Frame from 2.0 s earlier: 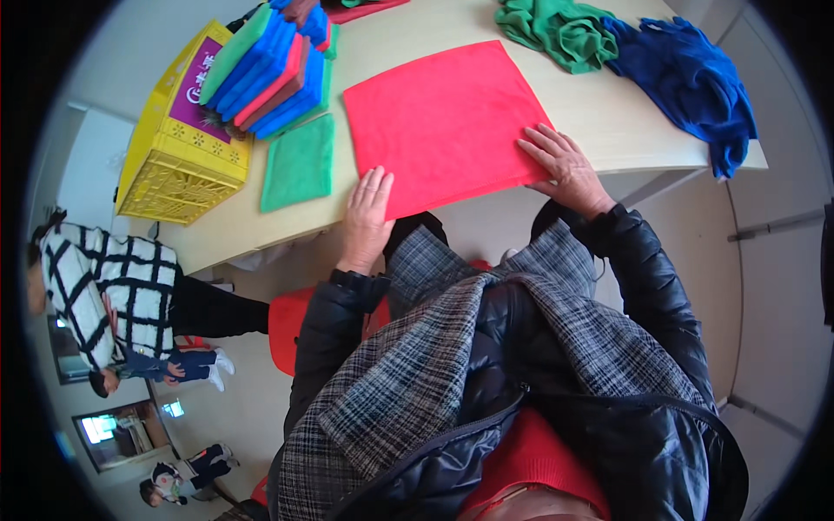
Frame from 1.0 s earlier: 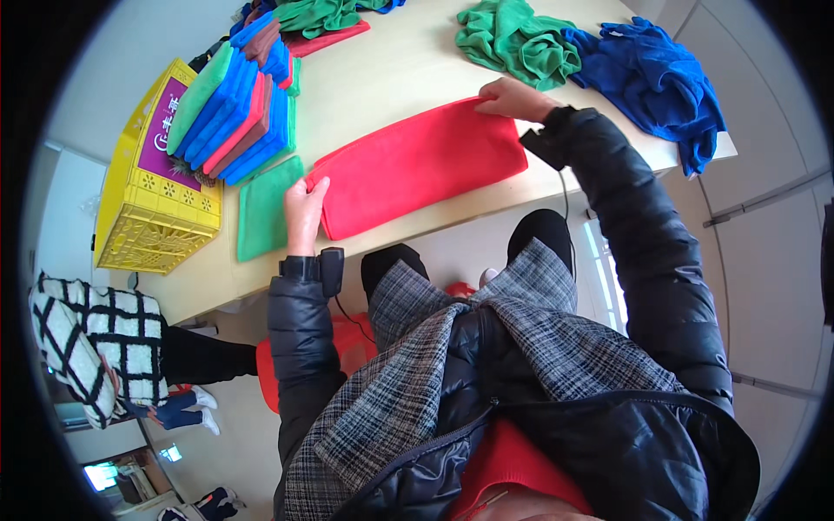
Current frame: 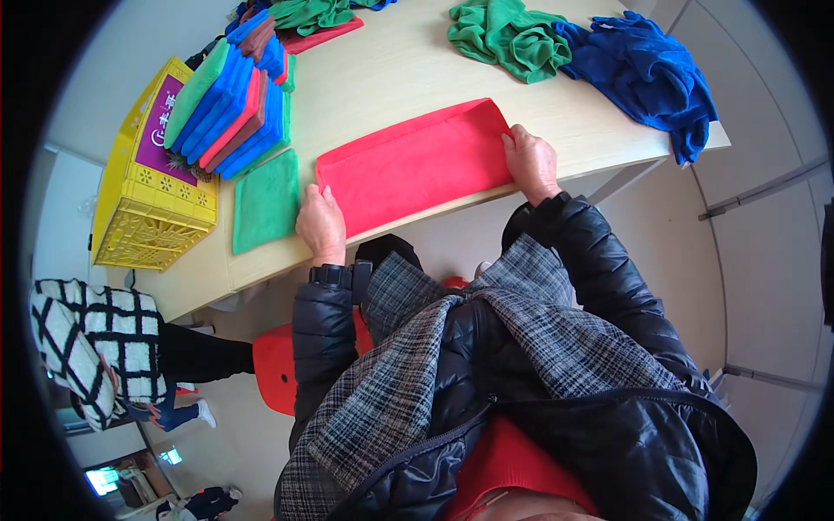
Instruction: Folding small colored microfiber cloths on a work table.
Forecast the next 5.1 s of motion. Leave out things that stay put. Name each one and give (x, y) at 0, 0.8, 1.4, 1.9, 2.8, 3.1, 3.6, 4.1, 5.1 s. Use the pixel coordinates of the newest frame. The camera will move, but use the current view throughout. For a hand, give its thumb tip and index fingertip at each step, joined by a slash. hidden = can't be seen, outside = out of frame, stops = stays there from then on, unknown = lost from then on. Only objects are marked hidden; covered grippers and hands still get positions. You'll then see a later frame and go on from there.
red microfiber cloth: (414, 167) (423, 163) (423, 163) (423, 163) (423, 163) (420, 165) (415, 163) (393, 171) (451, 155)
left hand: (328, 188)/(319, 195) (408, 183)/(400, 160) (380, 187)/(362, 160) (369, 187)/(347, 162) (337, 196)/(315, 194) (348, 193)/(332, 201) (328, 178)/(330, 169) (306, 168)/(311, 158) (426, 131)/(415, 138)
right hand: (504, 136)/(513, 142) (403, 191)/(403, 160) (493, 147)/(495, 119) (491, 141)/(496, 116) (427, 164)/(429, 128) (400, 181)/(407, 143) (396, 185)/(402, 150) (392, 230)/(394, 183) (425, 246)/(426, 207)

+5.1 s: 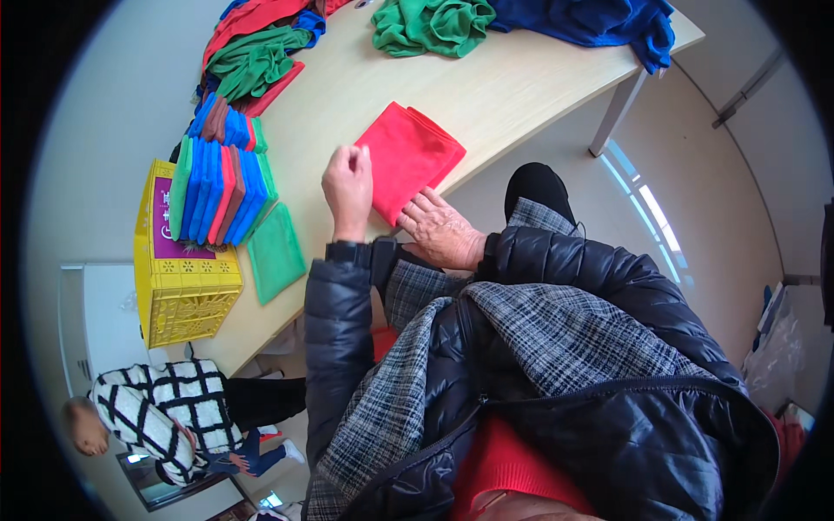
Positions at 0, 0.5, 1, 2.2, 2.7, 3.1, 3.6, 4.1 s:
red microfiber cloth: (408, 156) (396, 163) (396, 163) (396, 163) (396, 163) (399, 159) (389, 166) (390, 175)
left hand: (368, 147)/(364, 156) (403, 185)/(379, 156) (409, 191)/(372, 161) (426, 202)/(388, 167) (420, 215)/(395, 186) (394, 170)/(374, 149) (395, 186)/(363, 170) (391, 191)/(367, 181)
right hand: (409, 249)/(396, 214) (413, 252)/(404, 233) (383, 163)/(380, 134) (401, 166)/(392, 135) (382, 161)/(378, 134) (395, 182)/(388, 147) (399, 178)/(391, 143) (391, 172)/(389, 137)

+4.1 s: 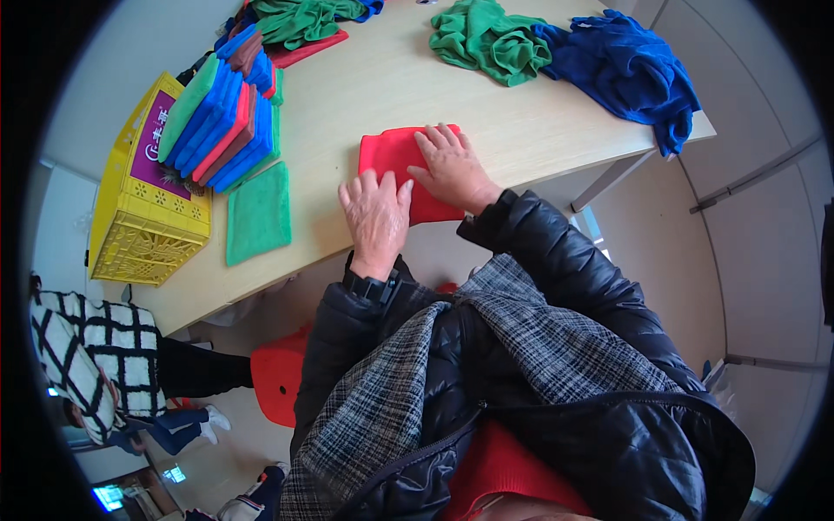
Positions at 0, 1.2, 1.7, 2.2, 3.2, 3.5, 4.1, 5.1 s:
red microfiber cloth: (412, 172) (410, 170) (410, 170) (410, 170) (410, 170) (410, 170) (405, 170) (383, 168)
left hand: (414, 188)/(391, 170) (417, 172)/(398, 143) (405, 163)/(382, 140) (389, 148)/(361, 134) (396, 168)/(367, 146) (425, 191)/(403, 160) (426, 222)/(427, 186) (382, 182)/(362, 157)
right hand: (416, 169)/(424, 135) (411, 174)/(412, 140) (409, 175)/(414, 138) (409, 165)/(418, 130) (426, 171)/(440, 134) (421, 190)/(422, 154) (421, 158)/(425, 125) (386, 173)/(387, 138)

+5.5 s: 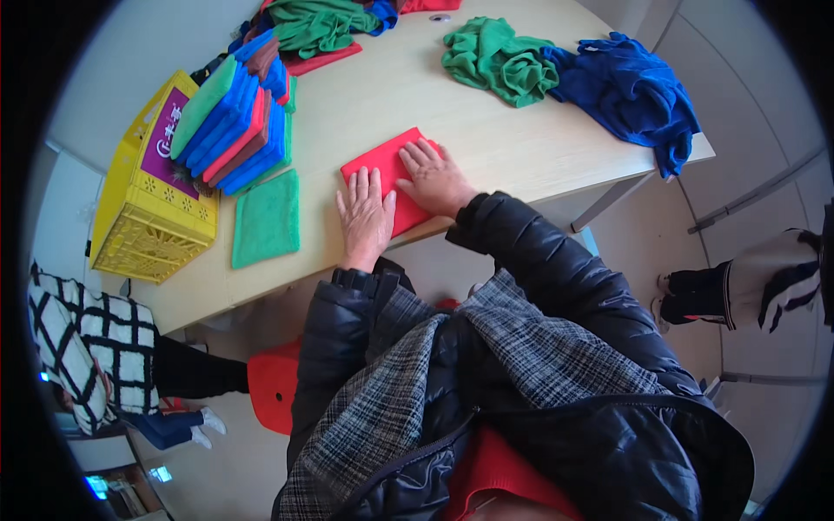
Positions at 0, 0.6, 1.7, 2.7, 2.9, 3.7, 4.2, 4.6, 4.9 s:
red microfiber cloth: (394, 180) (394, 180) (394, 180) (218, 216) (250, 217) (261, 216) stops
green microfiber cloth: (507, 65) (507, 65) (507, 65) (507, 65) (507, 65) (507, 65) (501, 64) (494, 61) (473, 135)
left hand: (389, 194)/(370, 169) (385, 195)/(371, 173) (363, 245)/(356, 242) (202, 224)/(209, 211) (240, 230)/(244, 224) (246, 249)/(272, 260) (324, 268)/(337, 279) (340, 256)/(350, 265) (365, 230)/(363, 216)
right hand: (396, 183)/(398, 150) (388, 201)/(385, 168) (408, 205)/(405, 173) (429, 207)/(423, 189) (426, 208)/(420, 188) (449, 176)/(444, 167) (511, 88)/(514, 85) (497, 34)/(493, 30) (381, 226)/(376, 215)

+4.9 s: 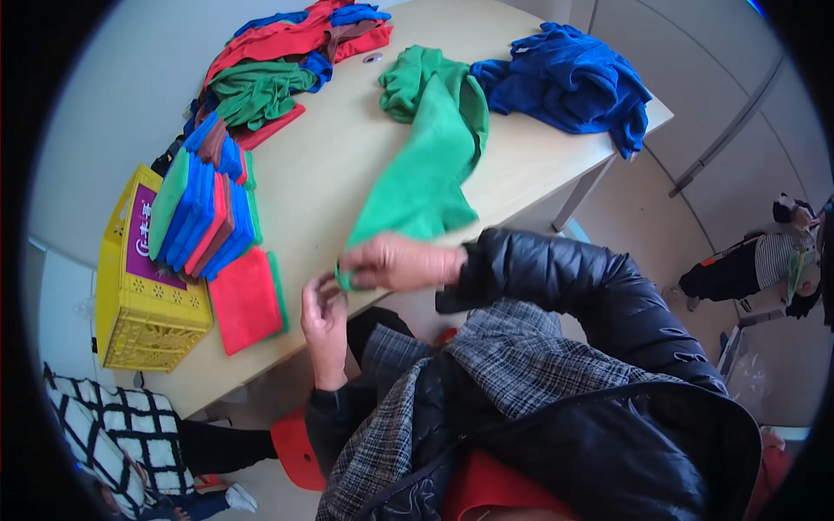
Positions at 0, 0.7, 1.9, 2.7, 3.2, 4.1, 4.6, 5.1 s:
green microfiber cloth: (424, 176) (431, 218) (426, 220) (373, 275) (377, 239) (380, 236) (403, 229) (406, 213)
left hand: (342, 293)/(338, 279) (322, 318)/(324, 312) (335, 329)/(331, 316) (190, 374)/(194, 359) (160, 324)/(166, 311) (278, 201)/(279, 213) (371, 217)/(370, 223) (370, 223)/(376, 230)
right hand: (354, 288)/(347, 278) (433, 260)/(431, 255) (386, 272)/(366, 264) (468, 137)/(467, 135) (532, 75)/(528, 79) (401, 138)/(404, 139) (384, 214)/(383, 210) (386, 238)/(383, 220)

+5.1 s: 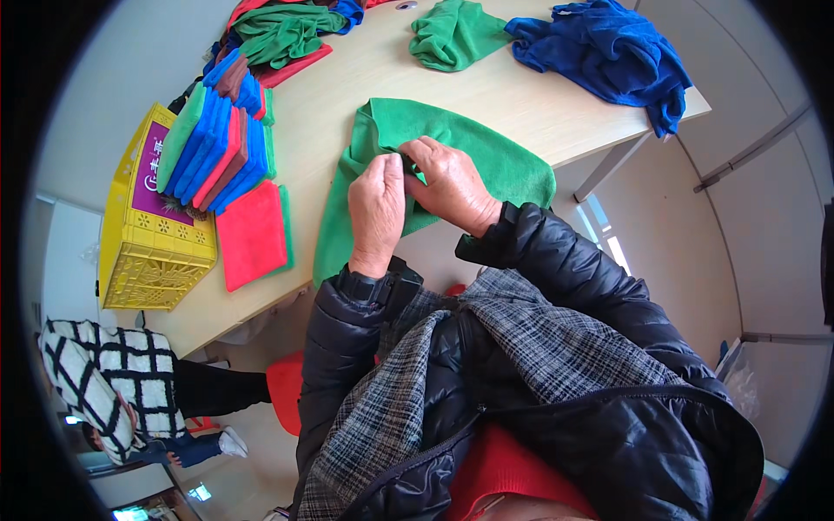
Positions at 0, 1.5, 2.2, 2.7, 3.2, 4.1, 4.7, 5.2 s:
green microfiber cloth: (430, 150) (424, 64) (345, 107) (410, 151) (406, 158) (400, 159) (408, 161) (408, 161)
left hand: (391, 156)/(397, 166) (245, 19)/(254, 15) (181, 30)/(194, 28) (390, 57)/(394, 53) (336, 238)/(327, 238) (349, 246)/(341, 238) (356, 244)/(349, 240) (365, 167)/(345, 145)
right hand: (406, 175)/(405, 155) (581, 7)/outside (451, 55)/(437, 51) (494, 171)/(494, 169) (511, 173)/(509, 151) (513, 169)/(503, 165) (519, 158)/(515, 155) (423, 135)/(428, 103)

